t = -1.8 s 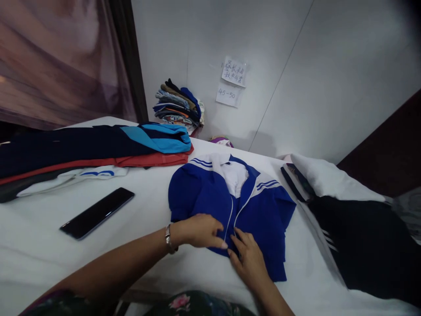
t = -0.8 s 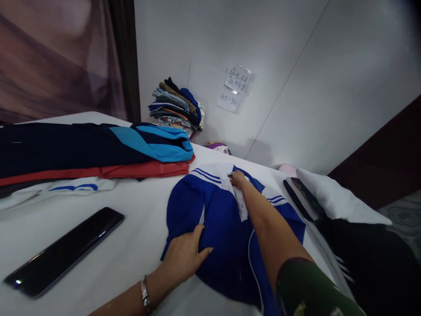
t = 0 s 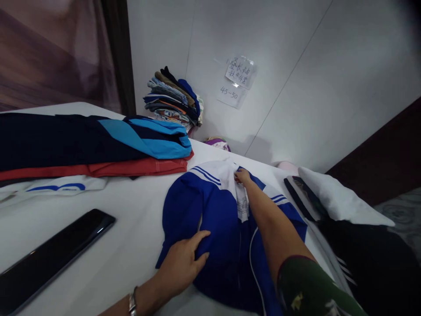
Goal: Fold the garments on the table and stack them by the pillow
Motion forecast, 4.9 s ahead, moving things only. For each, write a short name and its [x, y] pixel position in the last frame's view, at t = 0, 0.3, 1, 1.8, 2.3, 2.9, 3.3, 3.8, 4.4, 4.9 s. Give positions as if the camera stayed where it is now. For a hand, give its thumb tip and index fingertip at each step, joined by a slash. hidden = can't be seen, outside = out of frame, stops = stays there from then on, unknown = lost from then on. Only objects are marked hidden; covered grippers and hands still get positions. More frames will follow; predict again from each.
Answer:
blue and white zip jacket: [236, 226] [235, 226] [237, 227] [237, 225] [237, 225] [238, 228] [242, 228] [246, 231] [245, 224] [244, 226]
left hand: [206, 253]/[210, 234] [208, 254]/[209, 235] [209, 254]/[211, 237] [211, 249]/[211, 233] [207, 247]/[212, 234] [209, 251]/[213, 240] [193, 223]/[193, 211] [167, 184]/[171, 180] [195, 190]/[189, 199] [196, 192]/[194, 191]
right hand: [234, 170]/[236, 170] [231, 175]/[233, 168] [231, 177]/[232, 169] [232, 188]/[235, 178] [235, 206]/[238, 192] [245, 212]/[239, 199] [215, 232]/[217, 214] [214, 232]/[216, 214] [214, 233]/[215, 215] [213, 302]/[208, 268]

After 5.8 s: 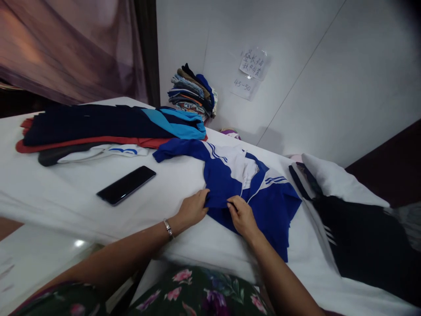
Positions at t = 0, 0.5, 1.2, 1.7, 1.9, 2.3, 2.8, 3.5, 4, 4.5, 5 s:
blue and white zip jacket: [245, 193] [242, 193] [240, 194] [240, 194] [239, 195] [238, 195] [231, 199] [234, 199] [234, 195] [237, 189] [239, 187]
left hand: [205, 208]/[210, 193] [190, 218]/[198, 214] [196, 182]/[195, 180] [206, 202]/[206, 189] [211, 198]/[209, 188] [248, 219]/[244, 215] [244, 219]/[244, 210] [240, 225]/[246, 210] [243, 231]/[249, 224] [243, 232]/[243, 226] [240, 219]/[238, 222]
right hand: [231, 203]/[226, 202] [219, 228]/[216, 221] [215, 233]/[212, 216] [274, 209]/[275, 200] [284, 212]/[289, 205] [280, 193]/[278, 187] [258, 168]/[262, 165] [250, 156]/[255, 153] [246, 163]/[243, 157] [253, 190]/[251, 182] [260, 211]/[257, 203]

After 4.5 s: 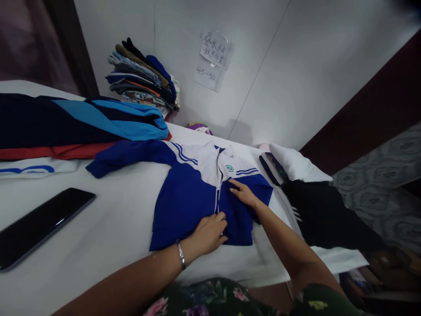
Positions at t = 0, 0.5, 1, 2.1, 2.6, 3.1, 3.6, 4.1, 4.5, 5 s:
left hand: [225, 239]/[224, 232] [220, 227]/[218, 231] [219, 225]/[220, 226] stops
right hand: [230, 190]/[227, 181] [239, 212]/[236, 203] [266, 200]/[266, 190] [251, 185]/[250, 179] [220, 171]/[220, 171] [234, 168]/[233, 170] [267, 180]/[263, 184] [280, 168]/[271, 164] [271, 162]/[272, 159] [231, 202]/[224, 188]

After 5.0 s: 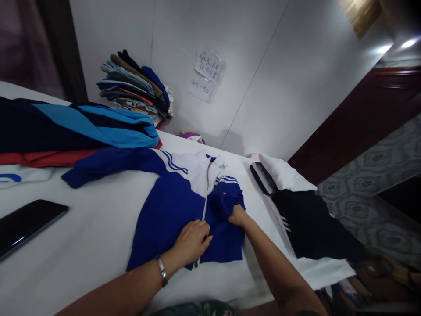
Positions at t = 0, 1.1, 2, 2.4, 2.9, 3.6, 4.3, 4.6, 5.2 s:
blue and white zip jacket: [199, 204] [217, 214] [217, 209] [199, 202] [192, 201] [203, 210] [199, 206] [199, 209] [197, 205]
left hand: [209, 236]/[206, 240] [230, 234]/[229, 229] [227, 232]/[226, 228] [199, 238]/[199, 228] [199, 241]/[202, 236] [206, 177]/[211, 183] [218, 146]/[217, 145] [228, 166]/[226, 161] unknown
right hand: [221, 213]/[215, 198] [260, 199]/[256, 197] [280, 134]/[279, 136] [256, 120]/[256, 123] [254, 139]/[255, 141] [212, 199]/[211, 189] [208, 190]/[212, 183] [210, 188]/[212, 183] [227, 196]/[229, 187]

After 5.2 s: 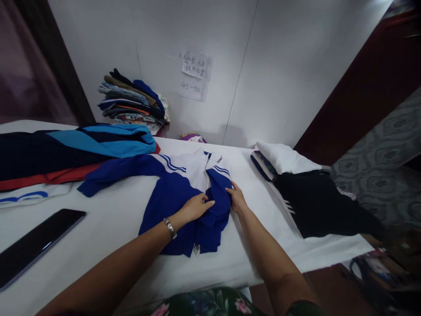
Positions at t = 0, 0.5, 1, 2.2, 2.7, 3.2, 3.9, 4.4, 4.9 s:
right hand: [225, 187]/[228, 179] [218, 189]/[221, 179] [225, 178]/[227, 173] [215, 170]/[216, 166] [209, 178]/[211, 172] [210, 193]/[211, 184] [227, 194]/[229, 190] [225, 195]/[225, 190] [223, 195]/[225, 188]

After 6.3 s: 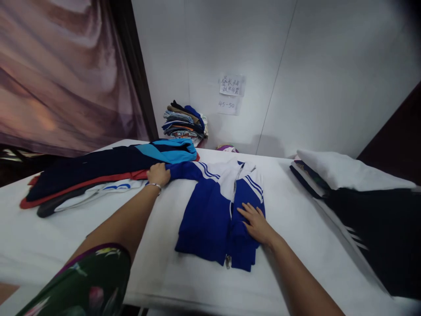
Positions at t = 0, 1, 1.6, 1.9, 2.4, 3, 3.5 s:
blue and white zip jacket: [222, 211] hidden [213, 211] [217, 208] [221, 208] [222, 210] [225, 209]
right hand: [241, 219]/[238, 206] [245, 212]/[243, 201] [217, 187]/[217, 183] [230, 141]/[230, 139] [261, 126]/[261, 124] [236, 170]/[234, 164] [209, 211]/[208, 204]

